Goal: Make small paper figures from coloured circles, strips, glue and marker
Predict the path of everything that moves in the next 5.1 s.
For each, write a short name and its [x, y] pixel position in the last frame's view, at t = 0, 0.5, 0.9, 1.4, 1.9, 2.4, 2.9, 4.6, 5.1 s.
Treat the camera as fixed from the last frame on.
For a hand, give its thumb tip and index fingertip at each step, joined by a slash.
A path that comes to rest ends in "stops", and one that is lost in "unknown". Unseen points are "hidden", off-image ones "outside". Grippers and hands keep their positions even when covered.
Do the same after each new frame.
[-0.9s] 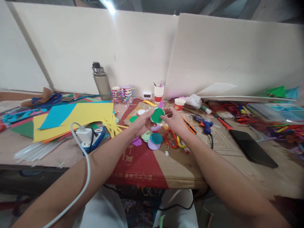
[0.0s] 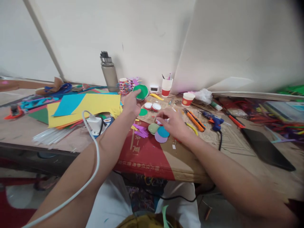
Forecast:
green circle paper cup figure: [141, 92] [140, 94] [143, 95] [154, 100] [157, 101] [160, 102] [158, 101] [150, 100] [151, 102]
small purple paper strip: hidden [142, 132] [140, 130] [163, 112] [163, 107] [164, 108] [164, 108] hidden hidden
blue hot glue gun: [215, 120] [215, 120] [215, 120] [215, 120] [215, 120] [215, 120] [215, 120] hidden [218, 90]
left hand: [141, 90]/[139, 90] [141, 92]/[138, 92] [144, 93]/[141, 94] [156, 99]/[155, 98] [160, 101]/[158, 99] [165, 105]/[162, 102] [160, 102]/[158, 101] [151, 99]/[150, 99] [152, 101]/[152, 100]
right hand: [158, 118]/[157, 119] [142, 136]/[141, 133] [144, 136]/[142, 135] [165, 110]/[166, 111] [162, 109]/[166, 110] [162, 109]/[168, 110] [165, 110]/[167, 113] unknown

